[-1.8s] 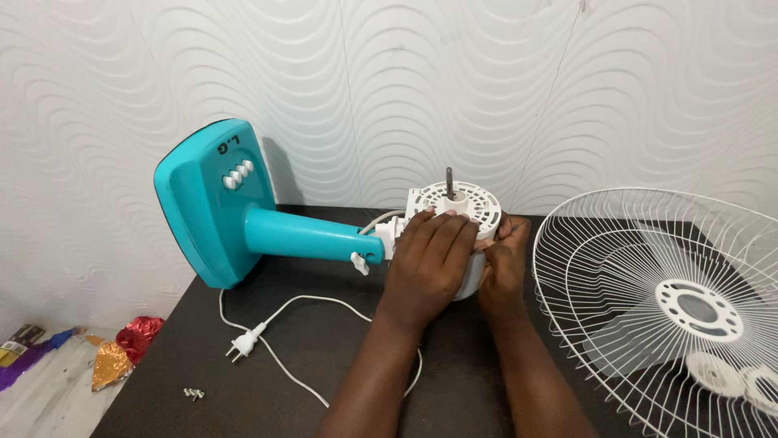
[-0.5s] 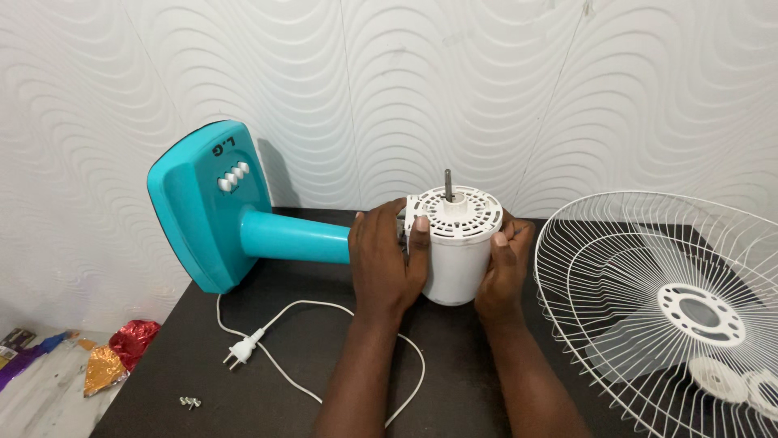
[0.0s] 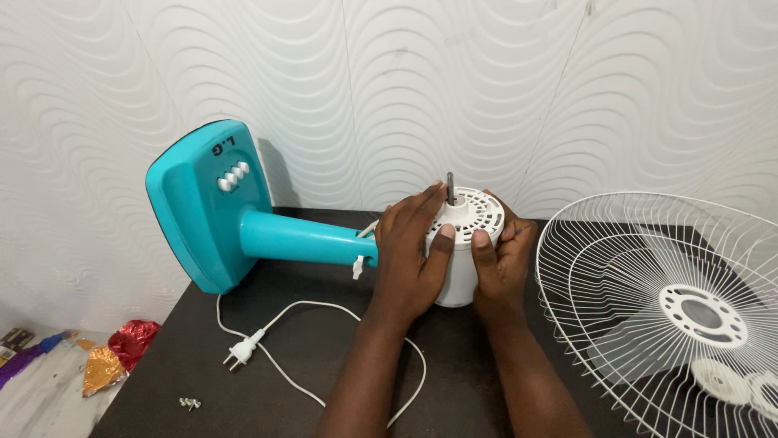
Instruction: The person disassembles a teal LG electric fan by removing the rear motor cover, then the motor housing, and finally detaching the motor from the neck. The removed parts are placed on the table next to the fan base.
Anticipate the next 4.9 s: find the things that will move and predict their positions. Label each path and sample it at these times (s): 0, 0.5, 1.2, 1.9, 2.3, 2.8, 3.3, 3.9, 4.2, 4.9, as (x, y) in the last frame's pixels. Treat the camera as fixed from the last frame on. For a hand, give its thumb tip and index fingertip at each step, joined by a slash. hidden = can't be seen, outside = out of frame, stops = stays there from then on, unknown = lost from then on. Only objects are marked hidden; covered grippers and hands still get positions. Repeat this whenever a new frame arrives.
left hand: (449, 229)/(442, 188) (459, 233)/(448, 197) (468, 243)/(421, 187) (463, 246)/(403, 188) (464, 245)/(407, 189) (464, 247)/(406, 190) (400, 220)/(409, 192) (412, 203)/(415, 198) stops
right hand: (478, 231)/(499, 227) (481, 234)/(503, 221) (478, 232)/(505, 223) (480, 230)/(506, 223) (481, 230)/(506, 221) (480, 228)/(504, 220) (481, 230)/(508, 223) (485, 226)/(507, 222) (482, 227)/(506, 218) (497, 224)/(510, 222)

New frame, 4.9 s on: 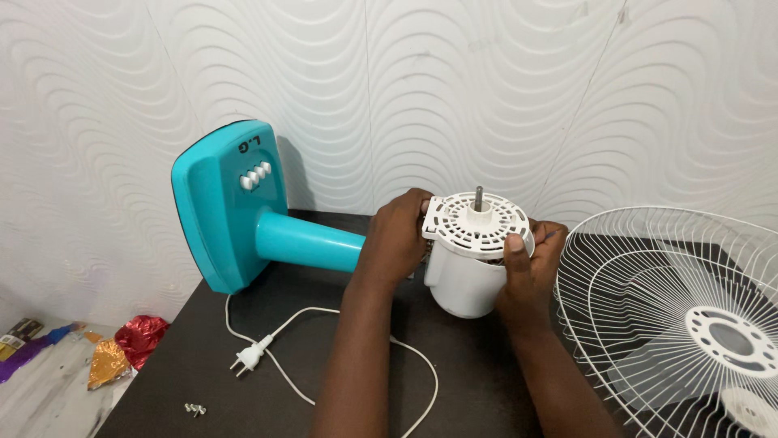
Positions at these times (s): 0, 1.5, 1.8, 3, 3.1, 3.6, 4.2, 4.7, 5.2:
white perforated round motor cover: (479, 223) (478, 223) (480, 223) (473, 213) (473, 209) (478, 199) (509, 199) (533, 201) (544, 206)
white cylindrical motor housing: (467, 277) (467, 278) (467, 278) (469, 273) (470, 272) (493, 271) stops
thin blue screwdriver: hidden hidden hidden hidden hidden (565, 228) (606, 238) hidden hidden
left hand: (428, 215)/(429, 201) (421, 214)/(434, 191) (425, 210)/(434, 195) (416, 209)/(432, 176) (413, 208)/(430, 176) (424, 192)/(425, 162) (475, 217)/(453, 164) (480, 214)/(478, 201) (488, 224)/(494, 206)
right hand: (515, 238)/(527, 236) (513, 236)/(529, 234) (518, 233)/(531, 231) (524, 226)/(538, 228) (523, 229)/(539, 228) (532, 220)/(543, 229) (567, 222)/(581, 234) (613, 239)/(589, 236) (601, 236)/(562, 232)

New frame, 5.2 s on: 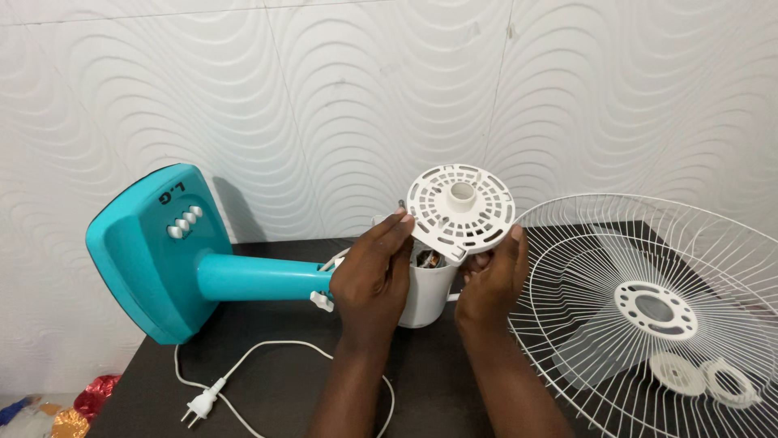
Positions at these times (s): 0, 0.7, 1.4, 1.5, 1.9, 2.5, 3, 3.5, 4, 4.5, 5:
white perforated round motor cover: (459, 209) (621, 261) (632, 295) (629, 306) (608, 309) stops
white cylindrical motor housing: (427, 285) (427, 285) (427, 285) (427, 285) (427, 285) (427, 285) (413, 272) (413, 273) (414, 272) (409, 272) (406, 271)
left hand: (408, 234)/(407, 216) (566, 268)/(569, 262) (584, 297)/(582, 305) (594, 312)/(577, 314) (536, 263)/(520, 257) (413, 236)/(401, 242) (365, 230)/(364, 230) (369, 230)/(366, 233) (370, 230)/(368, 233) (329, 230)/(330, 232) (312, 234)/(312, 238)
right hand: (519, 230)/(486, 230) (522, 244)/(502, 251) (523, 252)/(513, 264) (532, 252)/(513, 266) (522, 243)/(489, 248) (489, 235)/(468, 252) (467, 238)/(463, 256) (463, 239)/(455, 241) (457, 239)/(452, 244) (443, 245)/(451, 246) (441, 244)/(452, 246)

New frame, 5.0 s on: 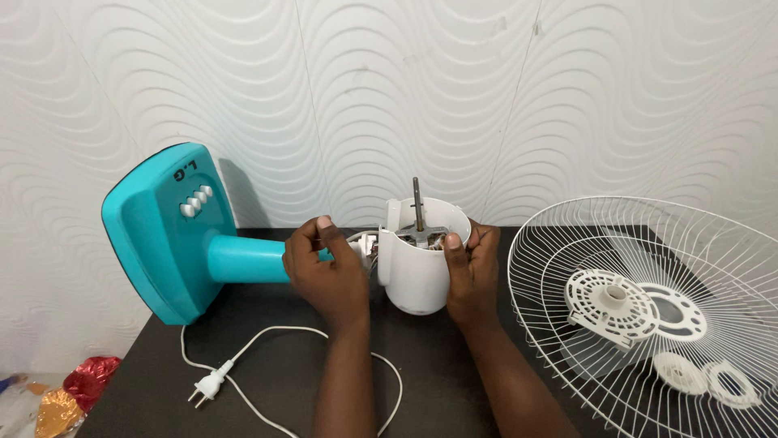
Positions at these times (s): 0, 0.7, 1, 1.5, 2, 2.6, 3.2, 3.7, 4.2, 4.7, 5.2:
teal fan stand with motor: (231, 259) (231, 259) (231, 259) (231, 264) (227, 252) (215, 248) (208, 247) (217, 248) (221, 246) stops
white cylindrical motor housing: (422, 259) (422, 261) (421, 261) (419, 260) (413, 260) (403, 258) (404, 259) (412, 258) (414, 254) stops
left hand: (328, 220)/(326, 225) (308, 245)/(289, 246) (302, 252)/(271, 287) (305, 245)/(317, 248) (315, 234)/(311, 239) (302, 232)/(305, 234) (294, 233)/(301, 233) (297, 231)/(300, 233) stops
right hand: (454, 235)/(462, 238) (453, 237)/(460, 231) (454, 237)/(460, 232) (452, 238)/(460, 233) (445, 241)/(461, 239) (395, 279)/(441, 237) (398, 281)/(446, 240) (473, 228)/(457, 223) (393, 286)/(404, 297) (373, 319)/(385, 348) (371, 344)/(378, 353)

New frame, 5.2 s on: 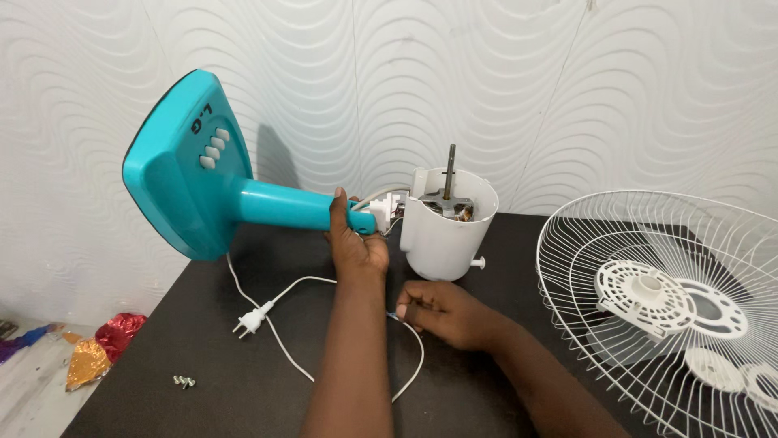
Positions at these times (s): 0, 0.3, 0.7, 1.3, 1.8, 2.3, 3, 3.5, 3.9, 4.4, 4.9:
teal fan stand with motor: (260, 202) (258, 202) (257, 204) (253, 205) (247, 207) (245, 209) (247, 207) (244, 209) (245, 208) (245, 210) (250, 200)
white cylindrical motor housing: (449, 226) (446, 226) (446, 227) (442, 224) (440, 219) (436, 217) (439, 218) (436, 215) (437, 215) (440, 215) (455, 212)
thin blue screwdriver: hidden (392, 320) (414, 329) stops
left hand: (339, 194)/(336, 200) (338, 194)/(334, 200) (337, 194)/(334, 199) (329, 195)/(331, 199) (323, 193)/(333, 198) (321, 194)/(328, 198) (323, 194)/(327, 199) (320, 194)/(327, 198) (320, 193)/(328, 197) (320, 196)/(328, 197) (329, 192)/(337, 192)
right hand: (400, 312)/(405, 322) (399, 322)/(404, 324) (399, 314)/(411, 313) (436, 279)/(474, 301) (431, 272)/(474, 251) (443, 260)/(467, 234) (415, 261)/(467, 240) (425, 262)/(472, 231) (427, 259)/(474, 235) (413, 267)/(471, 224) (423, 255)/(480, 224)

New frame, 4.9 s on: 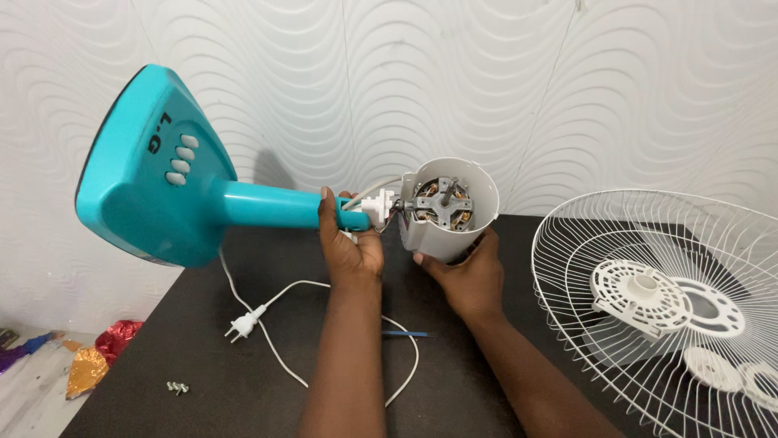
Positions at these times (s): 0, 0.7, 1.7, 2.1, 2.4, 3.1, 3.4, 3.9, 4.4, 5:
teal fan stand with motor: (244, 204) (239, 211) (225, 216) (228, 216) (230, 215) (225, 219) (224, 219) (228, 216) (225, 217) (223, 219)
white cylindrical motor housing: (450, 213) (446, 209) (430, 214) (429, 215) (431, 219) stops
left hand: (323, 195)/(332, 194) (318, 198)/(330, 196) (302, 199)/(313, 198) (305, 200)/(317, 199) (309, 201)/(318, 198) (302, 201)/(315, 199) (302, 201)/(313, 201) (308, 199)/(316, 198) (303, 201)/(312, 201) (300, 200)/(310, 199)
right hand: (419, 257)/(475, 224) (427, 255)/(478, 224) (434, 255)/(466, 213) (431, 256)/(464, 211) (422, 261)/(474, 210) (429, 260)/(475, 217) (428, 254)/(478, 232) (432, 254)/(471, 221) (436, 257)/(464, 231) (434, 266)/(488, 208)

